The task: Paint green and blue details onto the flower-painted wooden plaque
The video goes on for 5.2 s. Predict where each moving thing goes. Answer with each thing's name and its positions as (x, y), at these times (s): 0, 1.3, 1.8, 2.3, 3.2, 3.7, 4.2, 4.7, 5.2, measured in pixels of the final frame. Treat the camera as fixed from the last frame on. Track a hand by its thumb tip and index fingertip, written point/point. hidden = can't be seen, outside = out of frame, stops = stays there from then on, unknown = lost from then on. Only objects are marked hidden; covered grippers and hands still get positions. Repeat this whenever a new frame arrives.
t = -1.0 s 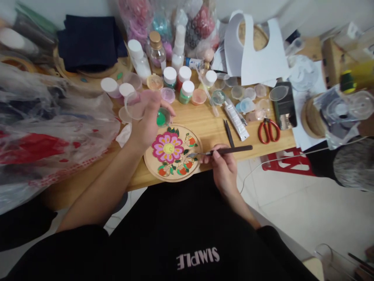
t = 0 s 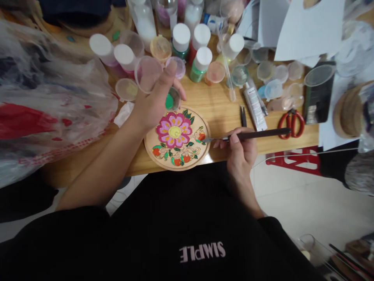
palette knife with dark handle: (245, 136) (241, 150) stops
left hand: (170, 47)/(178, 106) (168, 39)/(184, 100) (168, 40)/(183, 102) (169, 41)/(184, 101) (172, 45)/(184, 100) (172, 40)/(184, 100) (172, 46)/(184, 101) (176, 48)/(185, 101) (173, 43)/(184, 101)
right hand: (233, 134)/(232, 135) (227, 144)/(230, 146) stops

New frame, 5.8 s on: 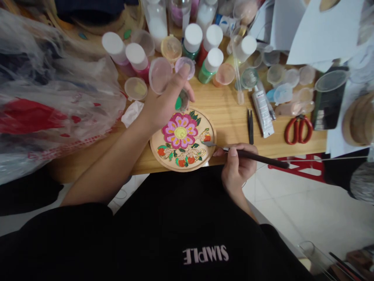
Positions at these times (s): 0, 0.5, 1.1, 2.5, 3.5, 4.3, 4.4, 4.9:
palette knife with dark handle: (245, 155) (246, 155) (252, 155) (249, 154) (247, 154) (258, 154) (255, 153) (253, 153)
left hand: (193, 50)/(191, 104) (191, 47)/(192, 103) (194, 52)/(191, 103) (189, 45)/(193, 102) (194, 49)/(193, 103) (187, 52)/(190, 104) (191, 56)/(190, 104) (193, 58)/(191, 105)
right hand: (231, 148)/(234, 149) (233, 148)/(235, 149) (241, 148)/(243, 151) (237, 147)/(239, 150) (233, 148)/(235, 150) (247, 148)/(248, 150) (242, 147)/(244, 149) (238, 148)/(240, 149)

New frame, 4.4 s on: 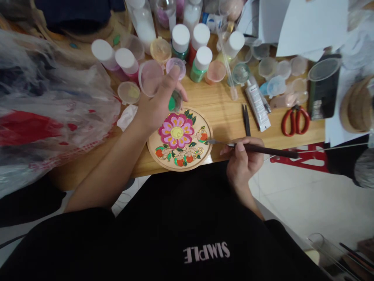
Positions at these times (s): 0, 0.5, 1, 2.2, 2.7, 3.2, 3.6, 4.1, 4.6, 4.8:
palette knife with dark handle: (251, 148) (249, 148) (252, 149) (255, 149) (254, 150) (252, 157) stops
right hand: (238, 142)/(241, 144) (235, 143)/(236, 145) (237, 143)/(239, 145) (236, 144)/(239, 145) (236, 144)/(238, 146) (229, 150)/(233, 149) stops

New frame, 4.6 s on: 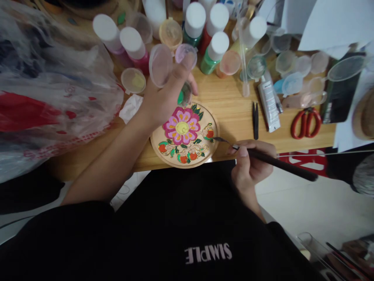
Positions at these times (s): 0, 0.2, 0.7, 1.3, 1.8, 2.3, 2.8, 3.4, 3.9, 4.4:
left hand: (194, 43)/(196, 96) (192, 43)/(196, 96) (195, 40)/(195, 97) (190, 44)/(195, 96) (197, 42)/(196, 97) (198, 39)/(196, 96) (203, 39)/(196, 97) (198, 43)/(196, 97) (200, 44)/(196, 97) (198, 40)/(195, 97)

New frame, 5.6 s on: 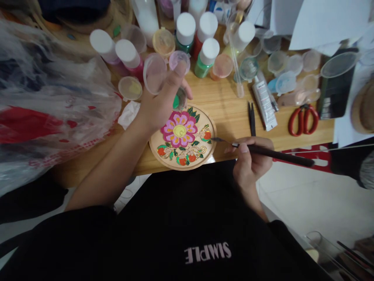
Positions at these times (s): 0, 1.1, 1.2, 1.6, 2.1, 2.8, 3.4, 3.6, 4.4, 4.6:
left hand: (190, 52)/(190, 100) (186, 50)/(189, 101) (190, 53)/(189, 101) (186, 52)/(190, 101) (186, 53)/(191, 101) (186, 49)/(189, 100) (186, 51)/(188, 102) (188, 51)/(190, 102) (185, 51)/(190, 101) (182, 52)/(189, 102)
right hand: (240, 144)/(243, 145) (236, 146)/(240, 146) (238, 146)/(241, 146) (237, 146)/(241, 146) (236, 146)/(241, 145) (233, 147)/(239, 146) (235, 147)/(240, 146) (238, 147)/(243, 146) (234, 150)/(238, 149) (234, 148)/(238, 146)

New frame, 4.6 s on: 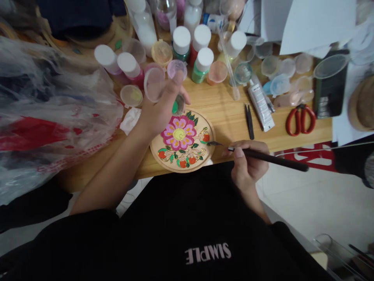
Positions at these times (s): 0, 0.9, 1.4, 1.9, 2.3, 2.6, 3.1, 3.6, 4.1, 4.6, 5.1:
left hand: (177, 63)/(187, 107) (181, 64)/(189, 105) (184, 65)/(188, 107) (174, 67)/(186, 106) (181, 65)/(186, 107) (185, 65)/(186, 107) (187, 65)/(186, 108) (185, 63)/(185, 108) (183, 63)/(186, 108) (184, 63)/(186, 108) (188, 65)/(187, 108)

